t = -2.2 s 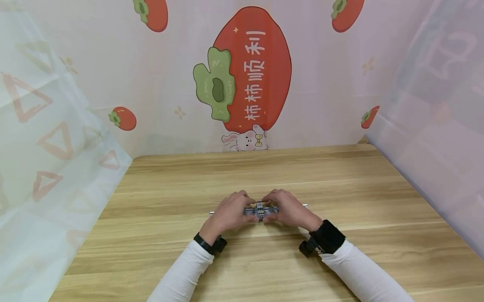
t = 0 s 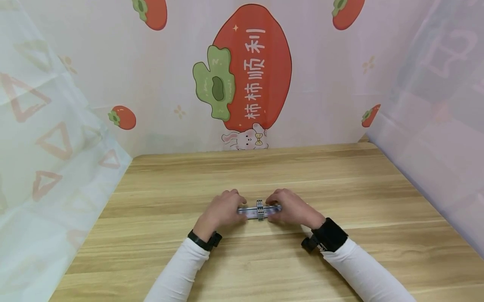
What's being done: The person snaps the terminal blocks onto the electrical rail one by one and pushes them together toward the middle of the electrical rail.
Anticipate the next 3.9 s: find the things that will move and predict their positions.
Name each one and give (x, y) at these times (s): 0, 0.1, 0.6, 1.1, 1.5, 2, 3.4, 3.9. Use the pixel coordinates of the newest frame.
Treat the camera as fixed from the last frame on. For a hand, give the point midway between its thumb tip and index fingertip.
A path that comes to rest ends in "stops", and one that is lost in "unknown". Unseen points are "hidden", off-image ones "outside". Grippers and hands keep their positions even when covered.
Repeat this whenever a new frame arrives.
left hand: (243, 212) (246, 213) (252, 214) stops

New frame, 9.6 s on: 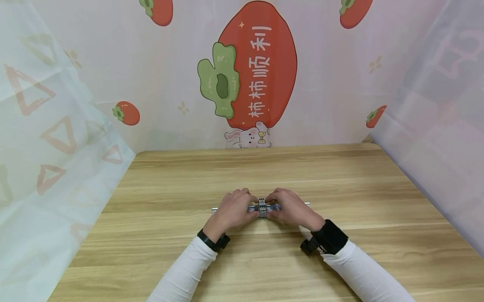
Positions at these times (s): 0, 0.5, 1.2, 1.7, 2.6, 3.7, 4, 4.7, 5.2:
silver metal rail with grey terminal blocks: (262, 210) (262, 210) (262, 210) (262, 210) (262, 210) (265, 204) (265, 202) (264, 198) (261, 198)
left hand: (255, 209) (255, 209) (244, 207) (217, 214) (213, 215) (218, 208) (219, 207) (217, 206) (214, 206)

